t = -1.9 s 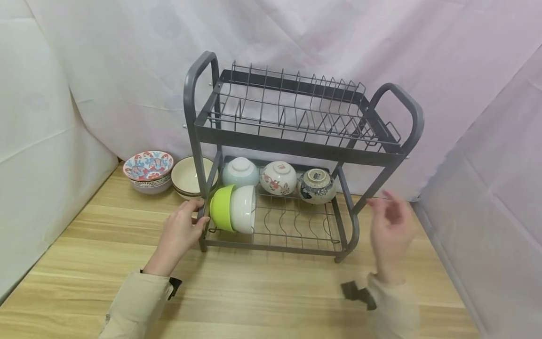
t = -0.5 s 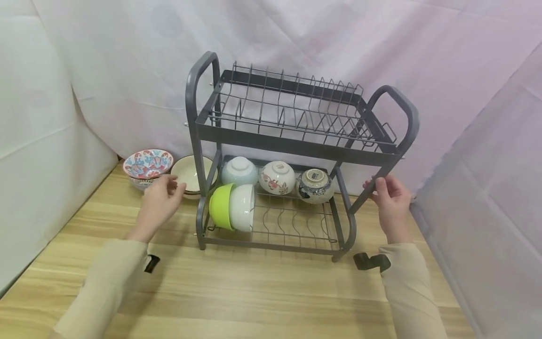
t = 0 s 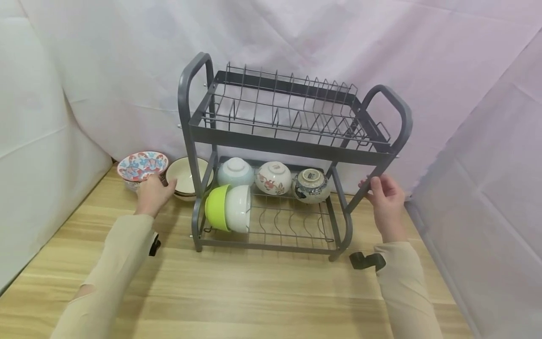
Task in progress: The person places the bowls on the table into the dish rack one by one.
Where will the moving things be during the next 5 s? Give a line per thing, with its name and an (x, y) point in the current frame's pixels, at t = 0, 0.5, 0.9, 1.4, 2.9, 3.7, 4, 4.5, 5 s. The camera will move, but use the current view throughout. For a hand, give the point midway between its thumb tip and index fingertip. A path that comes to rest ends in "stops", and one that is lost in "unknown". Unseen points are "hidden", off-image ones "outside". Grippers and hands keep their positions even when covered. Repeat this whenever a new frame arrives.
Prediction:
cream bowl with brown rim: (187, 176) (188, 176) (188, 175) (188, 175) (148, 219) (192, 259) (215, 267) (247, 275) (253, 275)
left hand: (166, 185) (162, 182) (161, 176) (165, 171) (114, 205) (171, 232) (197, 236) (233, 243) (240, 240)
right hand: (372, 177) (372, 177) (371, 177) (372, 176) (371, 177) (372, 177) (352, 195) (257, 308) (265, 312)

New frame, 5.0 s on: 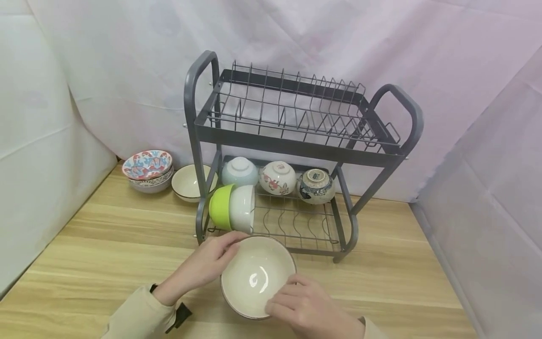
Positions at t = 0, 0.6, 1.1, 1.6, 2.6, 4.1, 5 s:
cream bowl with brown rim: (258, 277) (279, 247) (289, 210) (274, 205) (263, 207) (259, 210) (259, 210)
left hand: (245, 241) (209, 203) (204, 208) (204, 210) (204, 212) (204, 212) (203, 207)
right hand: (270, 315) (286, 280) (299, 221) (284, 206) (262, 215) (391, 191) (379, 180)

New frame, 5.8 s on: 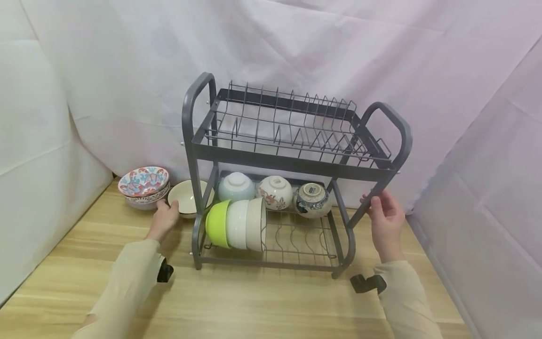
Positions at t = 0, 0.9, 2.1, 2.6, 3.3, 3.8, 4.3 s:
cream bowl with brown rim: hidden (185, 206) (156, 236) (154, 262) (227, 288) (253, 292) (266, 285)
right hand: (374, 193) (374, 193) (373, 194) (375, 193) (262, 308) (257, 337) (272, 329)

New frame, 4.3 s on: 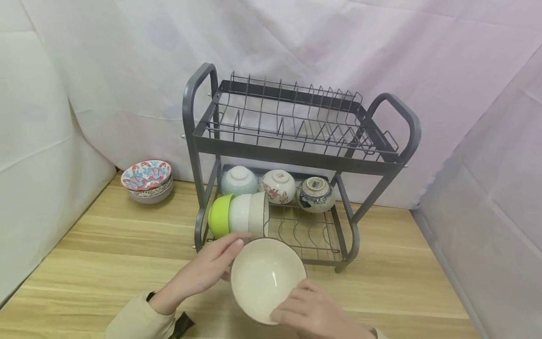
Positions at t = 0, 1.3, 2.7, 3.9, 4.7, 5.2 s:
cream bowl with brown rim: (268, 281) (289, 216) (274, 218) stops
left hand: (246, 240) (199, 217) (199, 218) (200, 219) (200, 219) (178, 193)
right hand: (274, 325) (299, 217) (273, 227) (393, 201) (378, 190) (377, 190)

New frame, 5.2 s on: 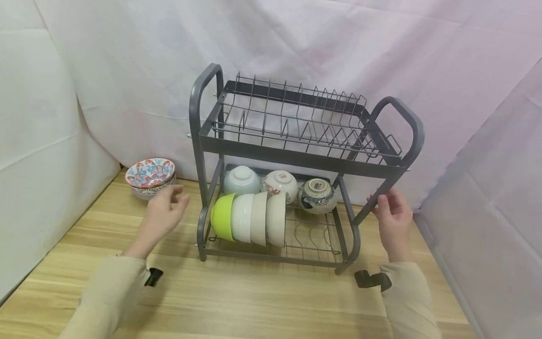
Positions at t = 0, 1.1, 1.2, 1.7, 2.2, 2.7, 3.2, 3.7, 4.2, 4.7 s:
red and blue patterned bowl: (150, 173) (150, 173) (150, 173) (150, 172) (152, 171) (156, 167) (158, 195) (172, 228) (214, 260) (249, 279)
left hand: (182, 192) (125, 181) (124, 181) (122, 171) (124, 159) (124, 156) (126, 178) (150, 203) (202, 227) (243, 243)
right hand: (380, 192) (379, 193) (379, 193) (379, 193) (379, 193) (379, 194) (379, 194) (380, 194) (383, 200) (272, 305)

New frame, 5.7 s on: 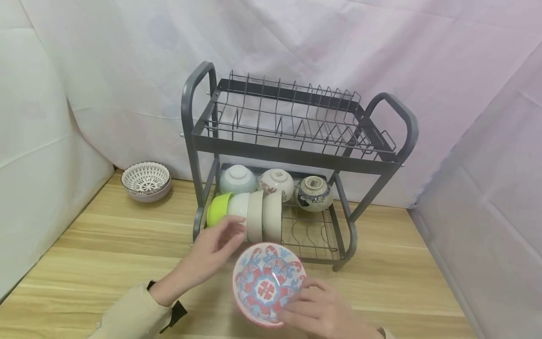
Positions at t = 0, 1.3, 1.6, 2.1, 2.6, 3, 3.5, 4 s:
red and blue patterned bowl: (269, 283) (306, 218) (301, 219) (297, 220) (291, 219) stops
left hand: (244, 231) (198, 219) stops
right hand: (281, 325) (319, 223) (311, 221) (302, 224) (295, 228) (287, 230) (287, 231) (321, 221)

